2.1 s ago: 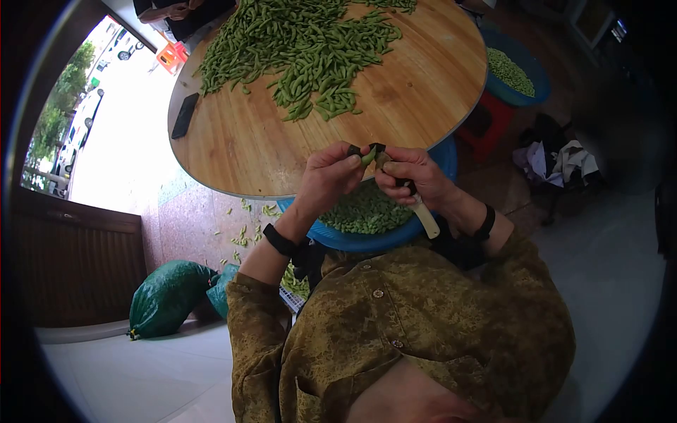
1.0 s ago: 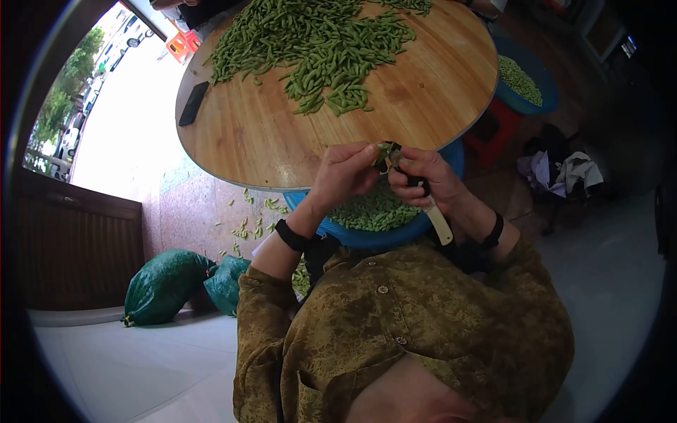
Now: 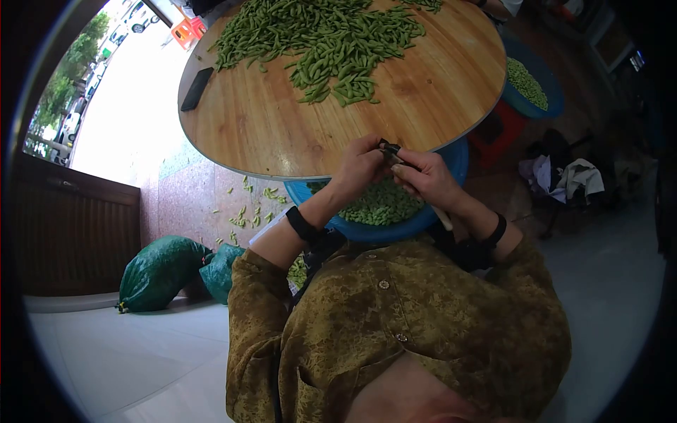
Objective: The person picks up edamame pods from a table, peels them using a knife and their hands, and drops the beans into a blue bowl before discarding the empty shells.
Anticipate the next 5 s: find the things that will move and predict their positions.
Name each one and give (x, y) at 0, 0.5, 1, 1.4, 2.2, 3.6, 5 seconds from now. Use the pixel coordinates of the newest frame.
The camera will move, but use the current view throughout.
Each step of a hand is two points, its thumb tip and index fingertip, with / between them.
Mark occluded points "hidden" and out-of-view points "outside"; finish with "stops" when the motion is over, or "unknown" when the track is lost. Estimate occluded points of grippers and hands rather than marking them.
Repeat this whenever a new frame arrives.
small knife with cream handle: (422, 190) (436, 193) (420, 197) (423, 190) (415, 194) (421, 197) (423, 199)
green edamame pod: hidden hidden hidden (335, 90) (379, 146) (380, 153) (384, 159)
left hand: (384, 155)/(392, 155) (387, 162)/(390, 149) (305, 115)/(299, 112) (340, 104)/(330, 98) (373, 153)/(372, 146) (378, 162)/(381, 158) (378, 168)/(378, 167)
right hand: (396, 171)/(389, 172) (412, 163)/(398, 161) (394, 172)/(380, 165) (401, 161)/(387, 154) (392, 161)/(376, 148) (397, 165)/(384, 162) (400, 175)/(381, 162)

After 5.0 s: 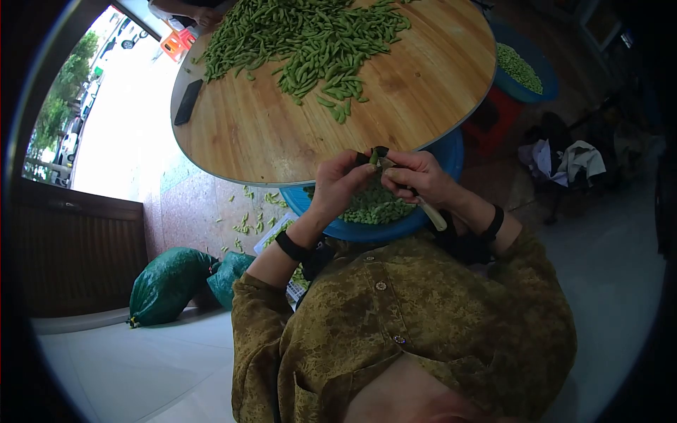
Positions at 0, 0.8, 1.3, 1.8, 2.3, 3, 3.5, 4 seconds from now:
green edamame pod: hidden hidden hidden (316, 86) (365, 135) (365, 142) (372, 143) (372, 139)
left hand: (369, 168)/(369, 167) (368, 169)/(368, 172) (317, 204)/(316, 205) (317, 103)/(323, 93) (359, 145)/(358, 145) (361, 152)/(361, 155) (361, 154)/(363, 154) (360, 145)/(362, 157)
right hand: (391, 174)/(371, 162) (384, 173)/(383, 174) (384, 177)/(379, 176) (385, 165)/(376, 163) (382, 149)/(370, 153) (384, 156)/(373, 163) (392, 152)/(371, 152) (392, 149)/(379, 151)

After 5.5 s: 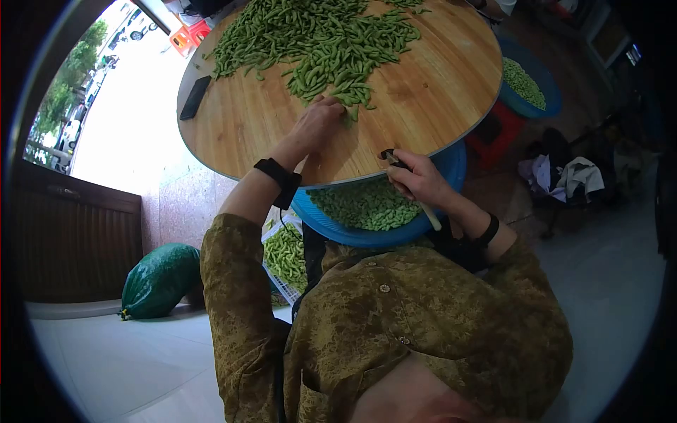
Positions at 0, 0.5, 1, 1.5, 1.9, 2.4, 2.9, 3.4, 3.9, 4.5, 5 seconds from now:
green edamame pod: (341, 112) (373, 149) (375, 150) (377, 149) (382, 165) hidden hidden hidden hidden hidden hidden
green edamame pod: hidden hidden hidden hidden (308, 104) (308, 104) (308, 99) (366, 141) (371, 155) (380, 166) hidden
left hand: (337, 120)/(339, 115) (365, 149)/(366, 154) (367, 154)/(370, 150) (367, 146)/(372, 147) (374, 157)/(371, 157) (325, 212)/(317, 214) (302, 103)/(305, 99) (361, 146)/(357, 141) (368, 162)/(366, 164) (369, 160)/(372, 167) (335, 197)/(330, 199)
right hand: (390, 170)/(389, 173) (389, 160)/(375, 154) (391, 167)/(378, 163) (392, 170)/(376, 147) (397, 175)/(383, 158) (393, 169)/(386, 161) (388, 170)/(382, 166) (383, 158)/(370, 154) (386, 168)/(364, 157) (387, 175)/(378, 165) (388, 177)/(389, 177)

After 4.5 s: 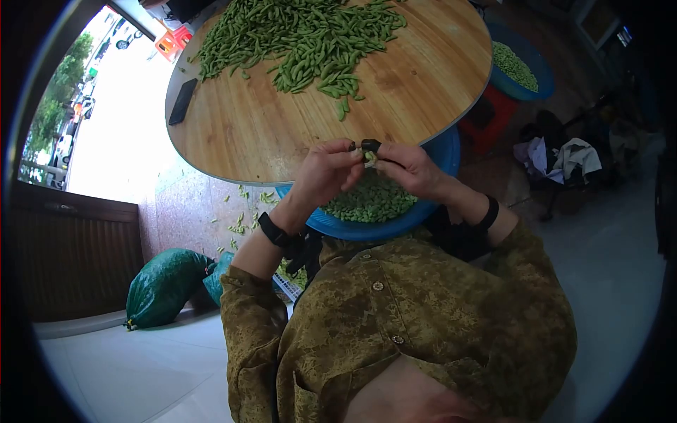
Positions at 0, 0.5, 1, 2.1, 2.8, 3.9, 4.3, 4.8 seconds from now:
small knife with cream handle: (408, 186) (420, 184) (419, 184) (406, 185) (409, 183) (412, 190) (413, 188) (426, 180)
green edamame pod: hidden hidden (337, 100) (369, 140) (369, 153) (368, 151) (370, 157) hidden
left hand: (359, 151)/(363, 159) (327, 192)/(323, 194) (342, 109)/(330, 105) (363, 144)/(365, 136) (363, 150)/(363, 149) (361, 155)/(364, 148) (357, 153)/(363, 149) (306, 204)/(299, 197)
right hand: (379, 166)/(369, 157) (381, 168)/(381, 168) (388, 160)/(388, 164) (383, 155)/(364, 139) (381, 166)/(370, 149) (385, 160)/(363, 150) (381, 166)/(362, 153) (394, 151)/(396, 156)

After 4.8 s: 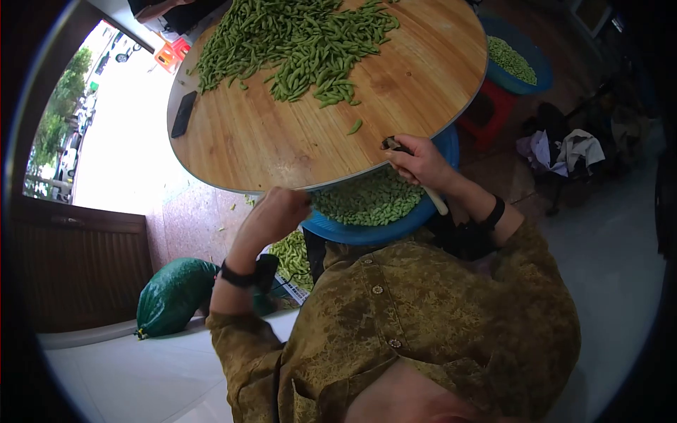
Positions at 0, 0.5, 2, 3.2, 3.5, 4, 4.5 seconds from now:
small knife with cream handle: (423, 182) (416, 178) (410, 182) (413, 179) (408, 183) stops
green edamame pod: (355, 127) (355, 122) (372, 152) hidden hidden hidden hidden
green edamame pod: hidden hidden hidden (342, 102) (373, 134) (374, 136) (365, 148)
left hand: (306, 210)/(299, 205) (359, 120)/(350, 114) (366, 148)/(367, 153) (353, 121)/(352, 122) (367, 134)/(369, 141) (364, 134)/(367, 139) (360, 141)/(366, 144)
right hand: (389, 155)/(392, 160) (393, 141)/(387, 146) (378, 163)/(380, 160) (387, 142)/(384, 150) (382, 148)/(379, 158) (388, 148)/(371, 145) (382, 169)/(380, 159)

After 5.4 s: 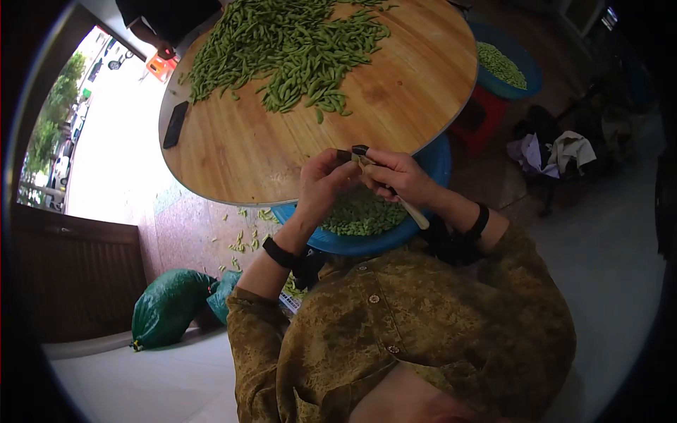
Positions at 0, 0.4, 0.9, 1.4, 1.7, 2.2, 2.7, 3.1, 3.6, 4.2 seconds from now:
green edamame pod: (319, 115) (319, 115) (319, 115) (331, 122) (348, 155) (349, 158) (352, 159) (359, 162) (354, 163) (361, 173)
left hand: (350, 164)/(353, 161) (346, 167)/(347, 165) (297, 145)/(305, 140) (332, 128)/(334, 124) (345, 154)/(346, 149) (345, 161)/(344, 163) (347, 161)/(347, 155) (352, 166)/(351, 160) (346, 172)/(343, 165) (349, 162)/(357, 172)
right hand: (369, 167)/(363, 175) (366, 179)/(349, 172) (372, 165)/(363, 167) (377, 151)/(369, 152) (373, 158)/(358, 150) (364, 170)/(348, 166) (366, 171)/(348, 154) (372, 167)/(354, 160) (371, 167)/(351, 160) (373, 182)/(362, 182)

